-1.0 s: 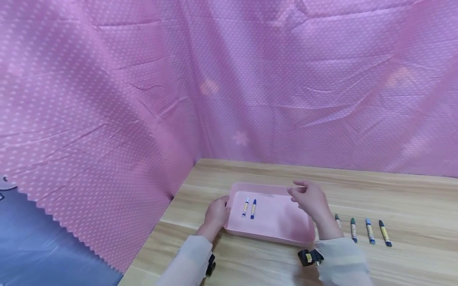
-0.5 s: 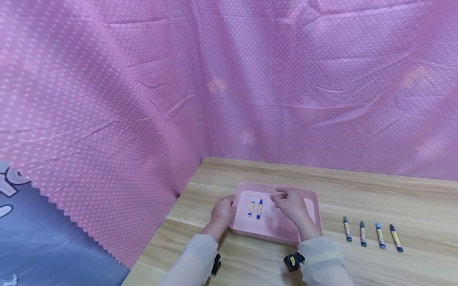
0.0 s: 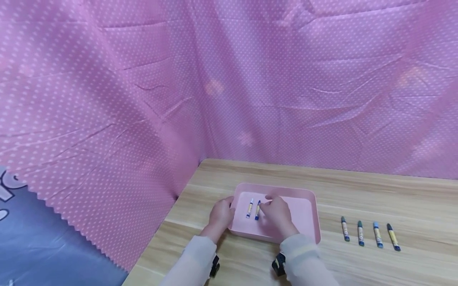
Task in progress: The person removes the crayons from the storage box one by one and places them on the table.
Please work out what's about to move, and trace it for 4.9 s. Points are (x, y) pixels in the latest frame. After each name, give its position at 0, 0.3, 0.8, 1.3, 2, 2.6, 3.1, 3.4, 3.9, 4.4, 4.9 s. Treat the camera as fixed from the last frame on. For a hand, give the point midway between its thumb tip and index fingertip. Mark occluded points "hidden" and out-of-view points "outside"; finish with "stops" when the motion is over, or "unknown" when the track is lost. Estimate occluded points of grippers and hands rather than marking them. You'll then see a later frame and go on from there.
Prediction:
dark blue crayon: (258, 210) (258, 210) (257, 210) (259, 210) (265, 203) (293, 187) (329, 193) (340, 201) (338, 216) (335, 222) (332, 224)
right hand: (260, 201) (258, 204) (256, 208) (257, 213) (261, 203) (290, 185) (326, 191) (337, 199) (334, 215) (331, 220) (330, 224)

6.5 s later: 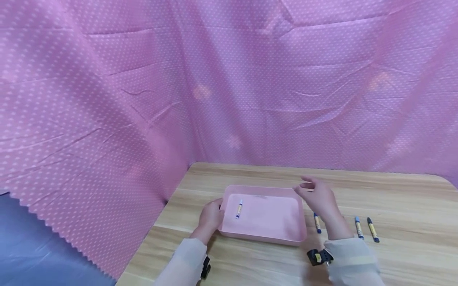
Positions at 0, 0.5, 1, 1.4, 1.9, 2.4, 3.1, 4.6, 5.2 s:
white crayon: (239, 209) (239, 209) (239, 209) (239, 209) (239, 209) (239, 209) (241, 207) (312, 201) (306, 215)
right hand: (294, 182) (262, 188) (244, 194) (241, 200) (239, 203) (236, 210) (237, 209) (307, 200) (304, 214)

